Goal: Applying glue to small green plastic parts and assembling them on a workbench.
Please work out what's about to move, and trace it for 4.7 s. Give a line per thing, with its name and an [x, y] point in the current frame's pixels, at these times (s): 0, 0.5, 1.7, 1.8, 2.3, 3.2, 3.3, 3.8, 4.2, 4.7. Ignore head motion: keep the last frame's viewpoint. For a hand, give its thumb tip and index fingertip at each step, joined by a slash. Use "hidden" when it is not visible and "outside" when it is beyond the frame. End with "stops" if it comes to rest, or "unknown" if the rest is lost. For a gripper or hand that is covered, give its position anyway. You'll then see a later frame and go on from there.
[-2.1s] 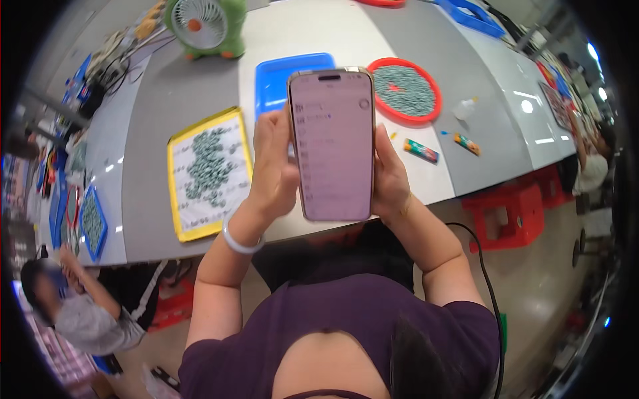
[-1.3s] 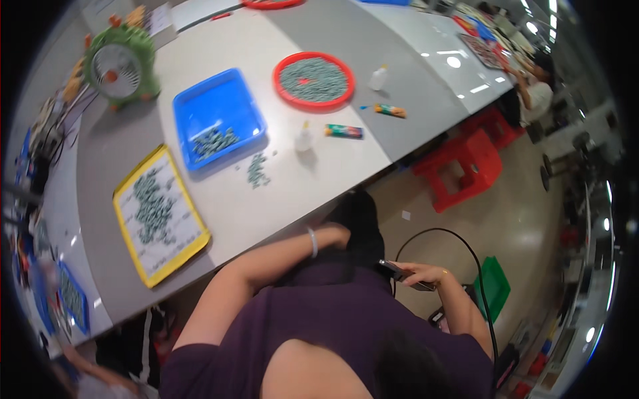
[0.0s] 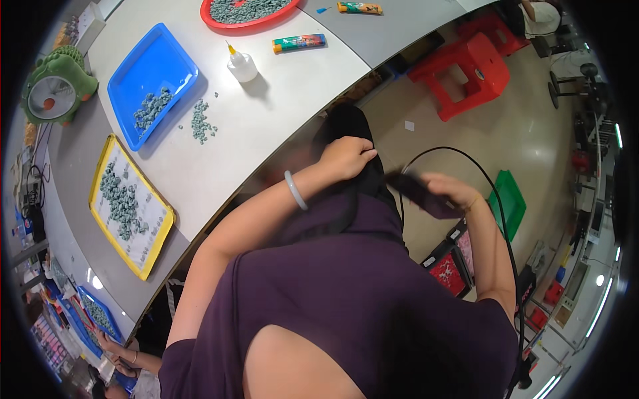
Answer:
smartphone: [427, 195] hidden hidden hidden hidden hidden hidden outside [107, 27] hidden
left hand: [374, 155]/[369, 155] [380, 162]/[372, 162] outside outside outside outside outside outside [112, 398]/outside [119, 319]/[131, 297]
right hand: [430, 186]/[408, 186] [391, 192]/[395, 183] [223, 162]/[217, 163] [258, 154]/[251, 154] outside [409, 195]/[416, 188] [416, 198]/[423, 190] unknown

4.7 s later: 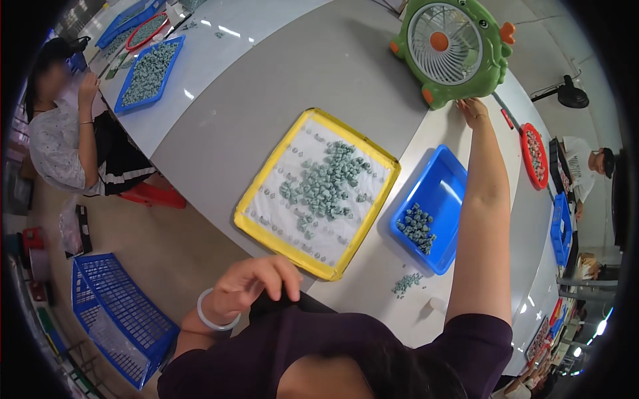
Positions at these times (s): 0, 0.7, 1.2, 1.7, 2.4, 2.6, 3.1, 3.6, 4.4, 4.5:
white glue bottle with yellow nozzle: [438, 304] [438, 304] [448, 306] [434, 306] [424, 321] stops
green plastic part: hidden hidden [378, 274] [368, 284] [389, 291] stops
left hand: [244, 296]/[278, 300] [363, 154]/[362, 148] [378, 268]/[379, 261] [365, 288]/[373, 278] [384, 298]/[393, 289] [384, 300]/[393, 292] [391, 302]/[395, 292] stops
right hand: [465, 95]/[463, 92] [520, 291]/[527, 273] [431, 301]/[449, 289] [413, 298]/[428, 290] [414, 317]/[427, 308] [418, 317]/[429, 311] [422, 317]/[430, 311] stops

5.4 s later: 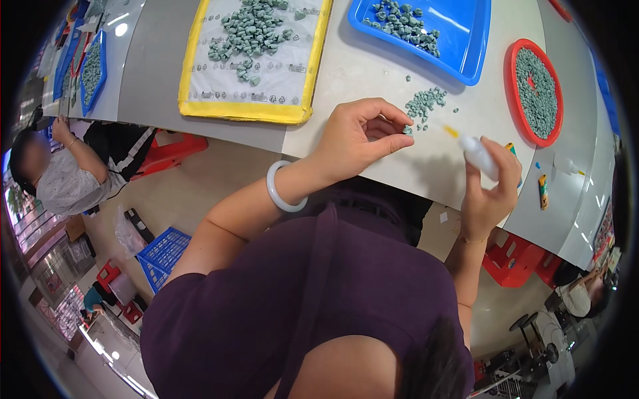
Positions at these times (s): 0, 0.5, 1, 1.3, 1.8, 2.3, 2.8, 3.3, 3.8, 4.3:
white glue bottle with yellow nozzle: [478, 156] [497, 131] stops
green plastic part: [408, 130] [407, 131] [406, 132] [405, 134] [408, 133] [409, 132] [409, 141] stops
tiny green plastic piece: hidden hidden hidden [435, 129] [437, 130] [437, 128] [413, 140] stops
left hand: [410, 142]/[409, 126] [403, 143]/[408, 127] [403, 144]/[409, 129] [401, 145]/[410, 129] [404, 144]/[411, 129] [407, 145]/[415, 129] [405, 148]/[415, 134] [403, 151]/[416, 138] [397, 145]/[411, 141] [399, 143]/[413, 138]
right hand: [474, 155]/[487, 142] [472, 146]/[486, 149] [451, 120]/[454, 120] [445, 136]/[446, 128] [447, 136]/[447, 131] [443, 134]/[445, 130] [415, 145]/[421, 142] [412, 148]/[420, 142] [404, 150]/[417, 147] [408, 150]/[419, 142]

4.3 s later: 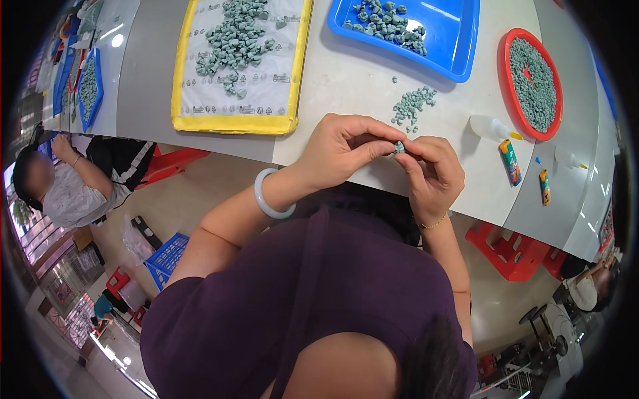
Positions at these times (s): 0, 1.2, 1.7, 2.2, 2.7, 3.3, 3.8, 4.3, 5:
white glue bottle with yellow nozzle: [489, 127] [489, 127] [489, 127] [478, 138] [446, 154] [453, 164] stops
blue plastic tray: [407, 18] [418, 2] [410, 35] stops
green plastic part: [399, 148] [384, 7] hidden hidden hidden hidden hidden hidden hidden
left hand: [387, 147]/[401, 140] [377, 6]/outside [289, 30]/[288, 26] [384, 140]/[392, 123] [387, 145]/[396, 128] [396, 148]/[395, 130] [397, 150]/[395, 134] unknown
right hand: [398, 153]/[408, 144] [403, 93]/[429, 54] [475, 156]/[510, 147] [469, 136]/[475, 120] [432, 159]/[446, 139] [459, 165]/[464, 150] [458, 164]/[460, 152] unknown

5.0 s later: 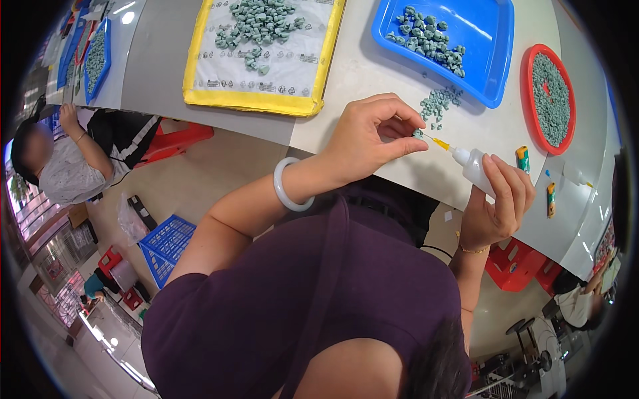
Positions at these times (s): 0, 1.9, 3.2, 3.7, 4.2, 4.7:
white glue bottle with yellow nozzle: [477, 169] [506, 139] stops
tiny green plastic piece: hidden hidden [444, 137] [440, 134] [436, 135] [444, 153]
left hand: [422, 147]/[421, 131] [413, 138]/[423, 118] stops
right hand: [482, 172]/[487, 158] [435, 137]/[438, 132] [458, 143]/[459, 137] [449, 142]/[448, 134] [443, 143]/[444, 138] [450, 161]/[454, 155]

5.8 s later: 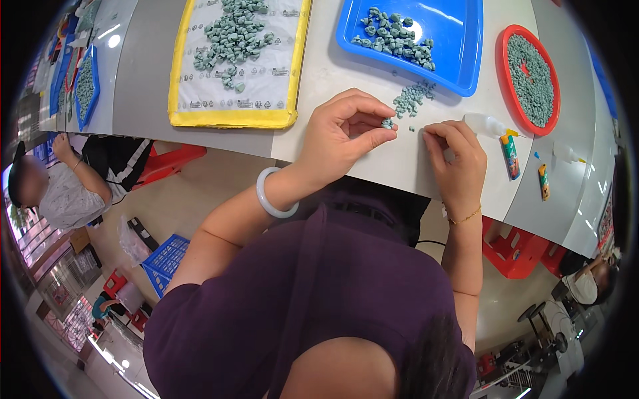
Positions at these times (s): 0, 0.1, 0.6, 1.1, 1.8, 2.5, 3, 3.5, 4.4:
green plastic part: [387, 124] [388, 123] [387, 123] [387, 124] [389, 126] [391, 128] [392, 130] [393, 129] [395, 139]
tiny green plastic piece: [411, 129] [411, 129] [407, 132] [413, 133] [413, 132] [413, 129] [412, 130] [414, 129] [400, 140]
right hand: [431, 136]/[432, 130] [426, 135]/[428, 130] [422, 138]/[417, 132] [422, 140]/[425, 134] [422, 137]/[423, 134] [421, 134]/[423, 131] [419, 136]/[422, 132] [425, 136]/[427, 132] [406, 145]/[408, 140]

